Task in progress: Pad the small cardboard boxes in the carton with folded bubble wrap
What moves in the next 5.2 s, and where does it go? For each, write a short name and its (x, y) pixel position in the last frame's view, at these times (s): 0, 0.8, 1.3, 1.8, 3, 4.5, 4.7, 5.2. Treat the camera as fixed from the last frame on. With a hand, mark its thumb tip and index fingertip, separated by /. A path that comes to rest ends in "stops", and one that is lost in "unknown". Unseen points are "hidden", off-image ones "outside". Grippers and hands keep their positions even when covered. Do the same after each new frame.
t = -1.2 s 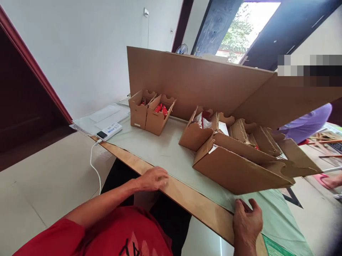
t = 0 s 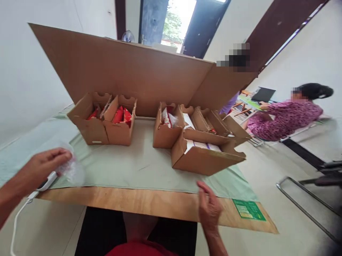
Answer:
clear bubble wrap sheet: (69, 166) (150, 178) (154, 194) (141, 182) (141, 175) (148, 182) (148, 179) (145, 179)
left hand: (73, 152)/(70, 160) (143, 188)/(145, 182) (141, 169)/(138, 173) (131, 170)/(126, 164) (136, 174)/(135, 160) (125, 188)/(125, 191) (129, 180)/(127, 183) (125, 175)/(120, 171)
right hand: (199, 187)/(196, 182) (170, 181)/(171, 185) (182, 183)/(182, 188) (172, 191)/(170, 184) (146, 174)/(146, 162) (170, 202)/(168, 183) (168, 187)/(168, 174) (164, 175)/(167, 171)

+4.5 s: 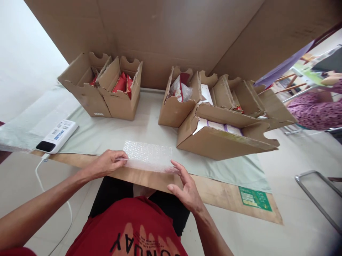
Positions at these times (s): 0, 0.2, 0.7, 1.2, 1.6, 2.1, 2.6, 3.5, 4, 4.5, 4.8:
small cardboard box with white and purple packs: (222, 134) (222, 134) (222, 134) (222, 134) (222, 134) (222, 134) (222, 134) (225, 155) (223, 157) (130, 132) (130, 130)
clear bubble wrap sheet: (148, 159) (150, 156) (148, 154) (154, 166) (251, 110) (221, 130) (224, 129) (220, 149) (216, 153) (131, 132) (131, 129)
left hand: (125, 161)/(125, 164) (129, 154)/(128, 157) (127, 149)/(123, 145) (132, 152)/(130, 154) (223, 104)/(216, 108) (212, 126)/(211, 122) (219, 123)/(216, 128) (193, 160)/(185, 137) (176, 164)/(169, 138) (138, 169)/(112, 152) (139, 169)/(115, 153)
right hand: (168, 180)/(170, 162) (169, 165)/(172, 153) (168, 154)/(172, 150) (184, 173)/(182, 159) (293, 118)/(316, 99) (254, 138)/(248, 132) (247, 130)/(240, 136) (240, 174)/(241, 166) (240, 175)/(247, 160) (164, 114)/(160, 105) (162, 112)/(164, 102)

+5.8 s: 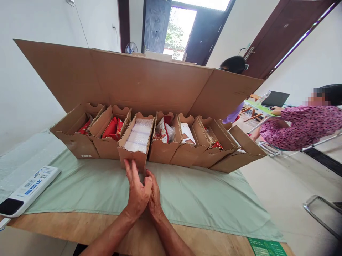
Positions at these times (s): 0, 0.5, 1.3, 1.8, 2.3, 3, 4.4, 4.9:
small cardboard box with white and purple packs: (137, 141) (140, 133) stops
small cardboard box with red snack bags: (110, 132) (110, 132) (107, 145) (139, 192) (158, 186) (203, 174) (198, 165) (198, 165)
clear bubble wrap sheet: (139, 135) (142, 126) stops
clear bubble wrap sheet: (20, 169) (20, 169) (20, 169) (20, 169) (20, 169) (20, 169) (20, 169) (31, 148)
left hand: (148, 175)/(134, 158) (140, 172)/(135, 157) (71, 180)/(73, 172) (80, 191)/(92, 179) (111, 197)/(117, 180) (144, 169)/(134, 153) (48, 155)/(44, 156) (51, 157)/(46, 154)
right hand: (146, 177)/(144, 171) (147, 177)/(145, 171) (115, 165)/(108, 163) (186, 215)/(186, 191) (173, 217)/(175, 202) (208, 196)/(214, 189) unknown

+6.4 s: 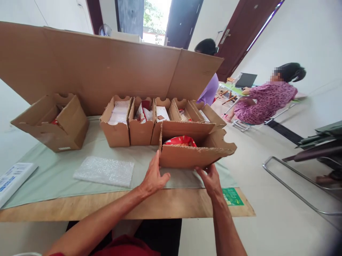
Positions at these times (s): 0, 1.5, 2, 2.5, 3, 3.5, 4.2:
clear bubble wrap sheet: (104, 171) (102, 176) (119, 191) (119, 190) (116, 172) (114, 174) (125, 171)
left hand: (167, 174)/(159, 149) (110, 181)/(108, 191) (120, 182)/(114, 191) (115, 185)/(112, 191) (118, 185)/(121, 193) (118, 173)/(123, 163) (104, 186)/(101, 171)
right hand: (195, 164)/(199, 160) (110, 204)/(112, 182) (122, 181)/(116, 188) (126, 174)/(125, 181) (132, 155)/(129, 151) (127, 169)/(121, 162) (150, 187)/(149, 176)

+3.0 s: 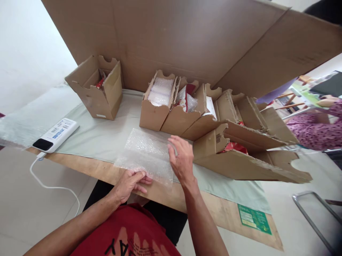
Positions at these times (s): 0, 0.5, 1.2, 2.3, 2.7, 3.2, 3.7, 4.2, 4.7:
clear bubble wrap sheet: (148, 156) (143, 157) (154, 157) (151, 160) (149, 160) (151, 163) (159, 164) (160, 171) (158, 158)
left hand: (149, 170)/(148, 176) (148, 157)/(152, 148) (131, 164)/(131, 148) (132, 152)/(133, 146) (128, 152)/(125, 148) (133, 154)/(130, 149) (146, 140)/(150, 132) (152, 175)/(158, 163) (146, 162)/(150, 151)
right hand: (166, 144)/(163, 139) (155, 155)/(150, 147) (175, 180)/(175, 169) (170, 169)/(172, 158) (171, 161)/(173, 155) (175, 166)/(175, 163) (170, 178)/(176, 161) (167, 189)/(162, 181) (163, 175)/(164, 163)

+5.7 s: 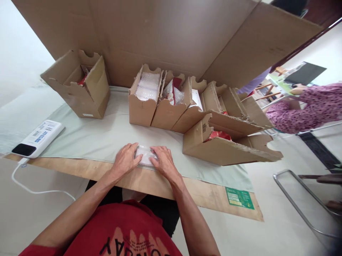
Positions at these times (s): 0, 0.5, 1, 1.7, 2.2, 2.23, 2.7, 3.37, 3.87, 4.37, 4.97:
small cardboard box with red snack bags: (227, 142) (227, 142) (227, 142) (227, 142) (232, 147) (231, 146) (171, 143) (168, 148) (101, 132) (97, 124) (107, 107)
clear bubble wrap sheet: (145, 156) (169, 172) (315, 139) (268, 143) (247, 145) (248, 145) (197, 144) (191, 147) (115, 112) (106, 104) (113, 91)
left hand: (138, 154)/(139, 145) (161, 169)/(166, 173) (224, 147)/(233, 141) (227, 149)/(230, 151) (209, 152)/(201, 128) (210, 152)/(201, 128) (155, 159)/(149, 151) (143, 166)/(136, 147) unknown
right hand: (152, 157)/(149, 149) (167, 178)/(168, 162) (313, 140)/(323, 134) (241, 146)/(242, 149) (256, 165)/(254, 154) (252, 163)/(250, 154) (202, 167)/(204, 157) (187, 165)/(196, 146) (125, 128)/(132, 101) (122, 126)/(122, 102) (132, 140)/(127, 132)

